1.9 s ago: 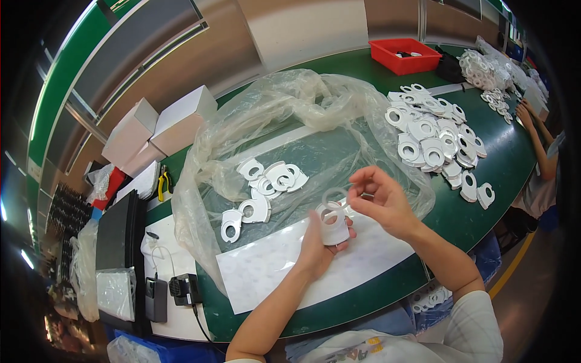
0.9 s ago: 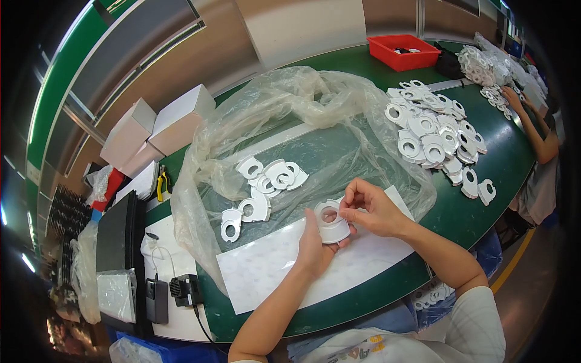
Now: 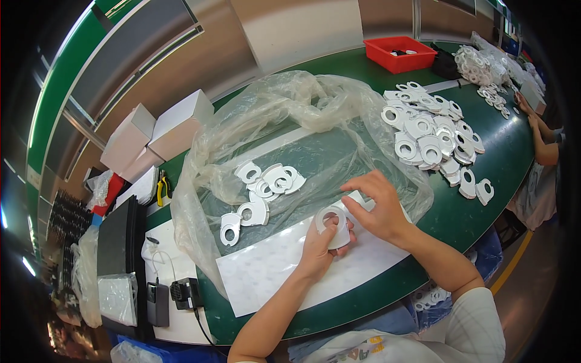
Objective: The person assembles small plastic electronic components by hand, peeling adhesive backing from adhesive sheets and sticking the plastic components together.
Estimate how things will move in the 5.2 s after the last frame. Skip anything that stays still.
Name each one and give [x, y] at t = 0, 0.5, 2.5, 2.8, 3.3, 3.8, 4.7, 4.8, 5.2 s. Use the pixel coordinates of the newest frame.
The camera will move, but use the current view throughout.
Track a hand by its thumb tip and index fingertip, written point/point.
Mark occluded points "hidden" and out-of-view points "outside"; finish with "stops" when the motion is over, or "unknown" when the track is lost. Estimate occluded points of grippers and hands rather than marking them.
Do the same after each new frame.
white plastic plate with round hole: [230, 229] [230, 229] [269, 237] [290, 231] [297, 224] [308, 233] stops
translucent adhesive ring: [330, 220] [341, 225] hidden hidden hidden hidden hidden hidden hidden
left hand: [333, 222]/[339, 212] [319, 215]/[350, 213] [238, 226]/[261, 230] [264, 224]/[289, 221] [271, 216]/[302, 209] [278, 217]/[315, 220] [284, 215]/[319, 221] [283, 215]/[319, 221] [273, 217]/[316, 219]
right hand: [348, 199]/[352, 186] [343, 216]/[352, 215] [322, 259]/[321, 242] [321, 260]/[322, 250] [330, 275]/[322, 267] [314, 226]/[315, 211] [315, 222]/[320, 214] [316, 223]/[320, 214] [314, 228]/[318, 216]

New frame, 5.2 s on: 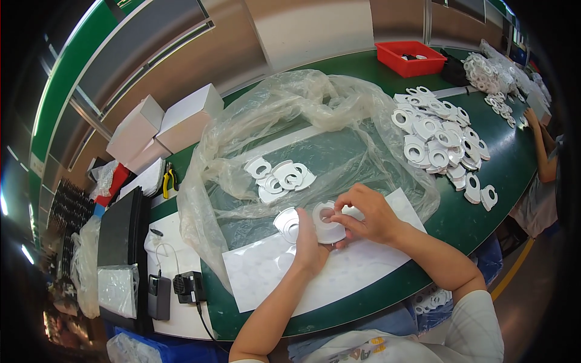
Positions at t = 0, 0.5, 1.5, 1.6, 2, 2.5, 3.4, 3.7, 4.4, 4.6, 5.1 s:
white plastic plate with round hole: [329, 224] [333, 227] [443, 139] [440, 139] hidden hidden hidden hidden hidden hidden hidden
white plastic plate with round hole: [288, 224] [288, 224] [288, 224] [288, 224] [293, 230] [312, 223] [334, 218] stops
left hand: [296, 207]/[337, 211] [299, 208]/[343, 218] [282, 232]/[298, 211] [279, 238]/[292, 219] [288, 229]/[285, 217] [311, 218]/[316, 214] [308, 211]/[340, 205] [310, 211]/[341, 207] [310, 211]/[340, 206] [311, 211]/[339, 206] [331, 215]/[343, 211]
right hand: [336, 218]/[341, 206] [340, 209]/[337, 209] [452, 121]/[455, 114] [434, 129]/[439, 116] [343, 283]/[338, 265] [343, 283]/[336, 268] [348, 204]/[356, 193] [343, 209]/[353, 199] [343, 209]/[352, 201] [344, 209]/[353, 202] [343, 214]/[353, 206]

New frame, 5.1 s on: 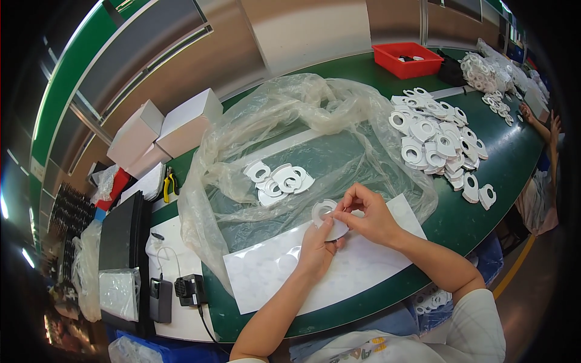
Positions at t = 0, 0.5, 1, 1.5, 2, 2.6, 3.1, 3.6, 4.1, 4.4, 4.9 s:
white plastic plate with round hole: [331, 222] [336, 225] [343, 227] [349, 215] hidden hidden hidden hidden hidden hidden hidden
white plastic plate with round hole: [288, 180] [288, 180] [288, 180] [288, 180] [288, 179] [299, 219] [304, 222] [318, 227] stops
translucent adhesive ring: [326, 212] [332, 217] [343, 218] [348, 203] hidden hidden hidden hidden hidden hidden hidden
left hand: [327, 217]/[338, 213] [336, 221]/[345, 217] [307, 215]/[353, 218] [314, 214]/[353, 219] [291, 202]/[292, 194] [270, 216]/[291, 213] [276, 218]/[300, 211] [286, 216]/[321, 215] stops
right hand: [338, 215]/[348, 208] [346, 209]/[341, 199] [337, 214]/[354, 205] [362, 199]/[364, 195] [391, 157]/[389, 147] [339, 262]/[333, 244] [334, 267]/[333, 258] [324, 232]/[328, 219] [325, 219]/[334, 209] stops

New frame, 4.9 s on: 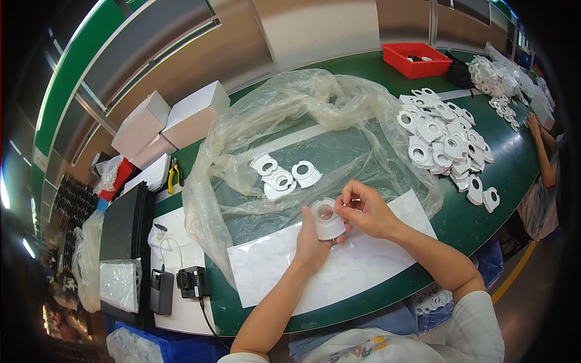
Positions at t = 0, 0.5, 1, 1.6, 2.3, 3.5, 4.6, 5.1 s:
white plastic plate with round hole: [329, 221] [331, 221] [340, 220] [344, 224] hidden hidden hidden hidden
white plastic plate with round hole: [307, 174] [307, 174] [307, 174] [307, 174] [309, 173] [336, 212] [330, 212] [332, 216]
translucent adhesive ring: [325, 211] [325, 212] [335, 213] [344, 215] hidden hidden hidden hidden
left hand: [301, 206]/[336, 206] [330, 213]/[336, 209] [340, 213]/[342, 207] [306, 203]/[348, 203] [327, 178]/[313, 178] [314, 200]/[340, 195] [305, 195]/[337, 193] [307, 200]/[336, 205]
right hand: [338, 211]/[348, 204] [340, 212]/[346, 205] [347, 206]/[344, 201] [343, 218]/[359, 206] [409, 139]/[407, 137] [364, 272]/[360, 263] [352, 260]/[344, 251] [341, 202]/[348, 196]

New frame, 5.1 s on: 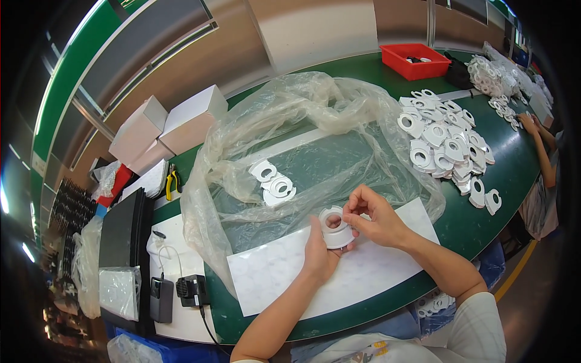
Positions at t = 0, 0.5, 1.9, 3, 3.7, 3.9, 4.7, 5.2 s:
white plastic plate with round hole: [336, 229] [338, 228] [349, 229] [395, 158] hidden hidden hidden hidden
white plastic plate with round hole: [263, 172] [263, 172] [263, 172] [263, 172] [262, 168] [272, 182] [297, 224] [297, 225]
translucent adhesive ring: [333, 219] [335, 218] [346, 222] [400, 150] hidden hidden hidden hidden
left hand: [310, 214]/[340, 218] [312, 214]/[344, 215] [349, 219]/[353, 214] [328, 215]/[345, 204] [271, 182]/[264, 179] [275, 190]/[283, 189] [267, 225]/[291, 212] [267, 226]/[290, 214]
right hand: [346, 216]/[353, 210] [348, 217]/[355, 211] [358, 213]/[354, 207] [418, 157]/[414, 152] [329, 283]/[327, 270] [327, 281]/[326, 265] [328, 270]/[324, 257] [327, 272]/[322, 257]

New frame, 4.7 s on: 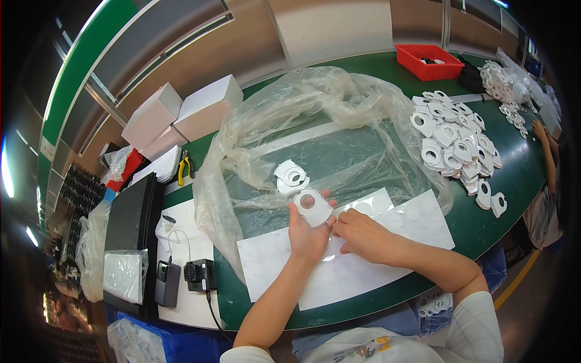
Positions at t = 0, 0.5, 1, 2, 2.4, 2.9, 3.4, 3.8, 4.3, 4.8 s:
white plastic plate with round hole: [313, 208] [313, 208] [311, 208] [313, 208] [337, 217] [339, 216] [339, 216] [340, 217] [346, 217] [352, 220]
translucent adhesive ring: hidden hidden hidden hidden [335, 206] [337, 206] [337, 206] [336, 206] [343, 209] [353, 209]
left hand: [289, 203]/[312, 192] [288, 204]/[311, 193] [287, 204]/[310, 195] [287, 201]/[313, 191] [312, 200]/[343, 203] [314, 200]/[347, 201] [314, 200]/[348, 201] [340, 210]/[343, 202] [348, 211]/[347, 197] [322, 200]/[353, 195]
right hand: [344, 249]/[341, 235] [342, 251]/[339, 235] [343, 254]/[337, 238] [336, 286]/[326, 278] [349, 205]/[356, 189] [348, 206]/[357, 194] [349, 206]/[359, 196] [352, 207]/[356, 197] [356, 201]/[350, 197] [350, 208]/[367, 200]

